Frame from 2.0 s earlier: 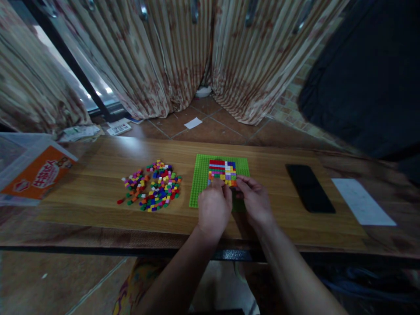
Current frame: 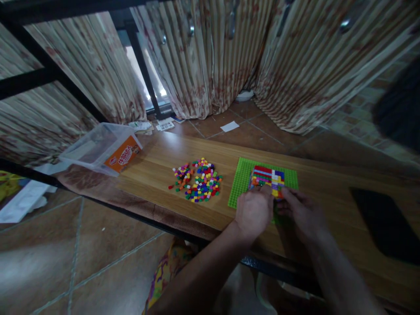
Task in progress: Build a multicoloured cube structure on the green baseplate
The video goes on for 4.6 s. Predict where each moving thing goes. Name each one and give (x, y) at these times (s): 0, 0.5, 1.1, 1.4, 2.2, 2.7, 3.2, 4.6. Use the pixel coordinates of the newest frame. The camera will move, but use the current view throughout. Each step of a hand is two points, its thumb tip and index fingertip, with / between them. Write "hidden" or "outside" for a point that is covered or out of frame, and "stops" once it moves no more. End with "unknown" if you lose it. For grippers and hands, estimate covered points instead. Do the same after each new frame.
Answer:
left hand: (271, 196)/(270, 197) (265, 199)/(268, 195) (178, 180)/(183, 176) (180, 181)/(186, 176) (248, 196)/(249, 191) (261, 195)/(265, 192) (263, 194)/(265, 192) (263, 192)/(267, 180)

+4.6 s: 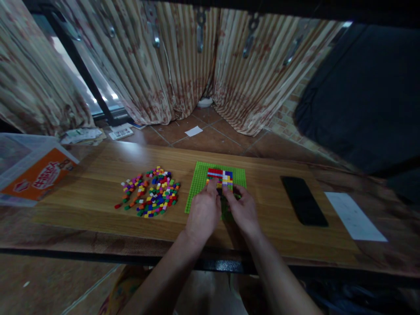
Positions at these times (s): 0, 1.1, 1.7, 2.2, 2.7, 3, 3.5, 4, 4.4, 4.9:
small purple brick: hidden hidden hidden hidden hidden hidden (202, 192) (199, 195) (167, 174) (169, 174)
left hand: (216, 194)/(219, 182) (194, 192)/(196, 181) (158, 177)/(165, 173) (167, 178)/(165, 179) (167, 180)/(165, 180) (167, 179)/(169, 178) (206, 196)/(207, 192) (201, 195)/(199, 198) (166, 185)/(169, 187) (147, 185)/(153, 184)

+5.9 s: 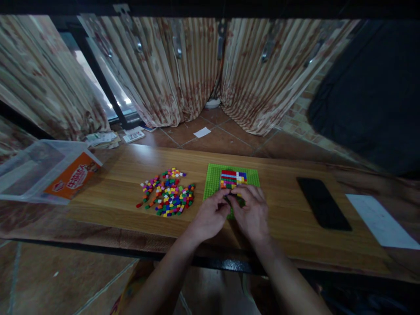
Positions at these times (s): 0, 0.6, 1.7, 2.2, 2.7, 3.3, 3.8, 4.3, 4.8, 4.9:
left hand: (229, 209)/(236, 192) (230, 211)/(233, 191) (229, 212)/(232, 191) (219, 202)/(221, 189) (224, 206)/(226, 191) (231, 212)/(232, 191) (211, 195)/(215, 186) (164, 198)/(169, 196) (176, 192)/(186, 188) (176, 193)/(186, 188)
right hand: (232, 195)/(230, 194) (235, 194)/(236, 193) (234, 188)/(244, 183) (254, 184)/(256, 186) (239, 186)/(247, 180) (235, 186)/(243, 178) (246, 185)/(253, 176) (227, 196)/(233, 176) (237, 199)/(239, 178) (237, 199)/(239, 178)

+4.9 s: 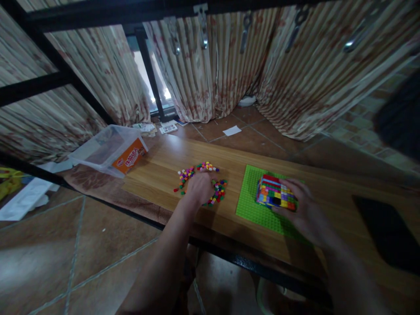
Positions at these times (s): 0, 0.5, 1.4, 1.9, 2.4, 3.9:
left hand: (208, 184)/(218, 182) (215, 180)/(219, 178) (268, 195)/(274, 199) (270, 195)/(274, 200) (264, 198)/(271, 189) (197, 175)/(200, 176)
right hand: (273, 203)/(277, 182) (273, 203)/(277, 181) (274, 204)/(277, 180) (275, 205)/(276, 179) (274, 201)/(279, 179) (270, 191)/(276, 182)

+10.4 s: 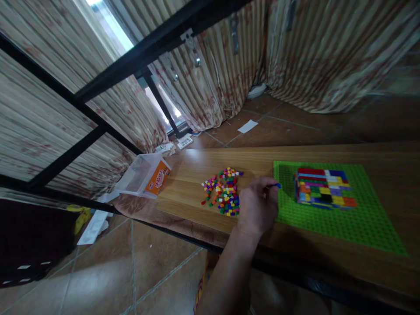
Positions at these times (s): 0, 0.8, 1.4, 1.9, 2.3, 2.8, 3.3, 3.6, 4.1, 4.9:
small blue brick: (278, 186) (307, 201) (317, 196) (320, 196) (323, 198) (319, 197) (319, 197) (318, 197) hidden hidden
left hand: (274, 189)/(281, 188) (305, 201)/(317, 201) (311, 199)/(322, 198) (315, 198)/(326, 199) (315, 197)/(325, 199) (312, 197)/(320, 198) (313, 197)/(319, 206) (284, 191)/(294, 184) (226, 181)/(231, 180) (211, 192)/(215, 189)

